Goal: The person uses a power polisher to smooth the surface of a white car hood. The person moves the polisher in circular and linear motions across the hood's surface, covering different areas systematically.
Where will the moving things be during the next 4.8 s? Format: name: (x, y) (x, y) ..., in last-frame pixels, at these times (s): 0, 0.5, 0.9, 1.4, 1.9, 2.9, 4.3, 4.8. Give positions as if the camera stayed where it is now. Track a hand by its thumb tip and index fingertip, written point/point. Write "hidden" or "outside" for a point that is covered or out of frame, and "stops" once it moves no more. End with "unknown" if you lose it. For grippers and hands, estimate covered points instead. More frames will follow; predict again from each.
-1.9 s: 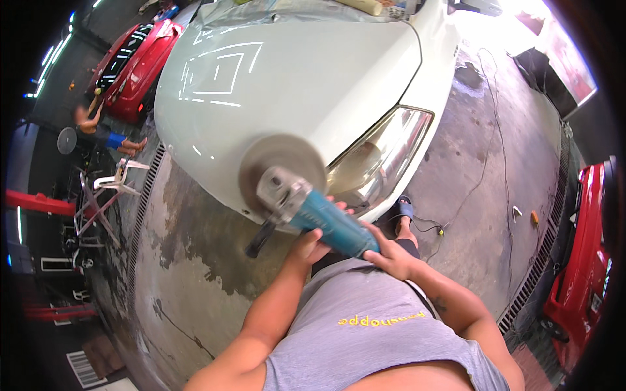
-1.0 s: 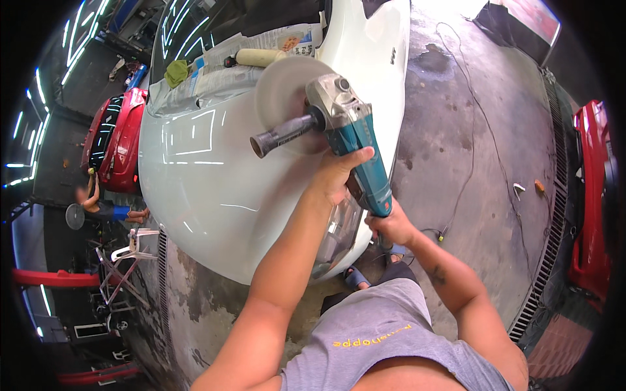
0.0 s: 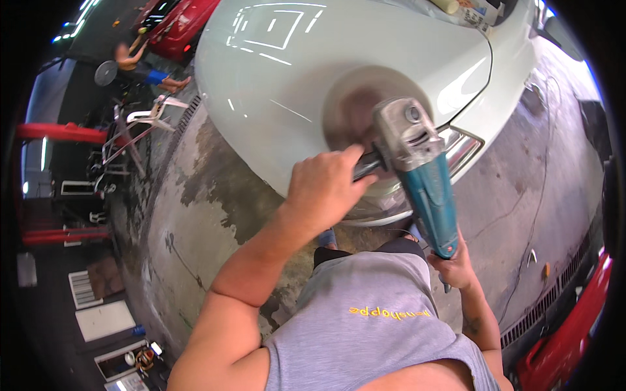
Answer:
teal power polisher: (416, 158) (314, 209) (399, 161) (313, 217) (285, 216) (241, 178) (239, 169) (211, 132)
left hand: (370, 177)/(358, 150) (280, 226)/(276, 212) (345, 161)/(344, 139) (259, 219)/(264, 205) (236, 216)/(244, 204) (207, 167)/(214, 158) (207, 156)/(218, 148) (193, 127)/(200, 120)
right hand: (431, 257)/(438, 226) (340, 257)/(352, 237) (370, 241)/(373, 239) (299, 254)/(311, 247) (266, 247)/(279, 243) (228, 209)/(242, 210) (222, 206)/(237, 201) (201, 179)/(218, 176)

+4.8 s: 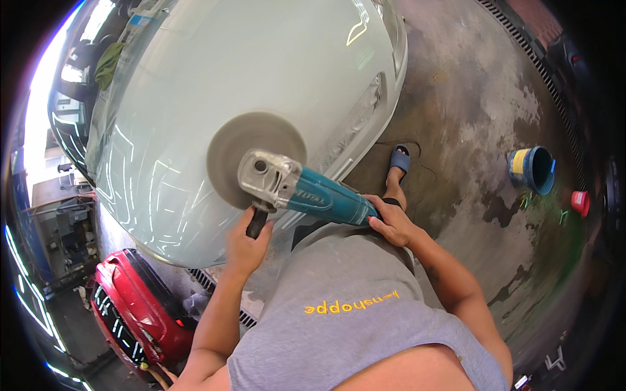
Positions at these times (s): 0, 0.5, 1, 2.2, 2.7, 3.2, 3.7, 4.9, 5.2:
teal power polisher: (289, 187) (378, 14) (375, 36) outside outside (399, 28) (387, 97) outside (387, 8)
left hand: (272, 221)/(262, 205) (340, 27)/(332, 23) (333, 54)/(324, 51) outside outside (345, 36)/(348, 34) (339, 117)/(339, 109) outside (338, 17)/(338, 21)
right hand: (370, 220)/(364, 196) (455, 77)/(442, 87) (457, 106)/(442, 125) (453, 10)/(452, 41) (460, 35)/(461, 66) (470, 103)/(457, 131) (439, 181)/(428, 185) (451, 32)/(452, 63) (461, 75)/(453, 101)

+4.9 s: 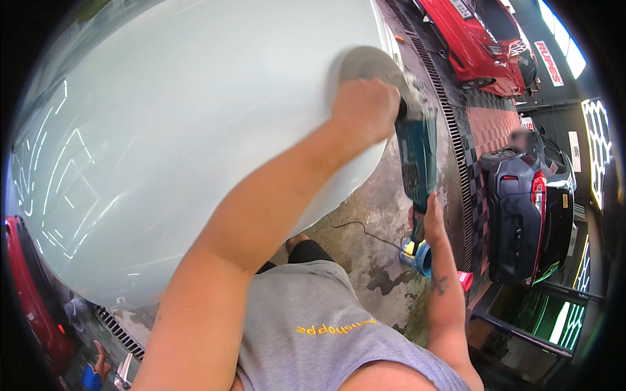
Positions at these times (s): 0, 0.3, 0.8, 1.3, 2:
teal power polisher: (413, 119) (407, 153) (386, 192) (318, 232) (381, 174)
left hand: (380, 117)/(377, 113) (377, 154)/(372, 153) (354, 197)/(354, 195) (276, 271)/(273, 247) (334, 193)/(340, 184)
right hand: (433, 191)/(414, 204) (419, 221)/(397, 229) (389, 255)/(367, 259) (336, 300)/(331, 285) (407, 245)/(385, 250)

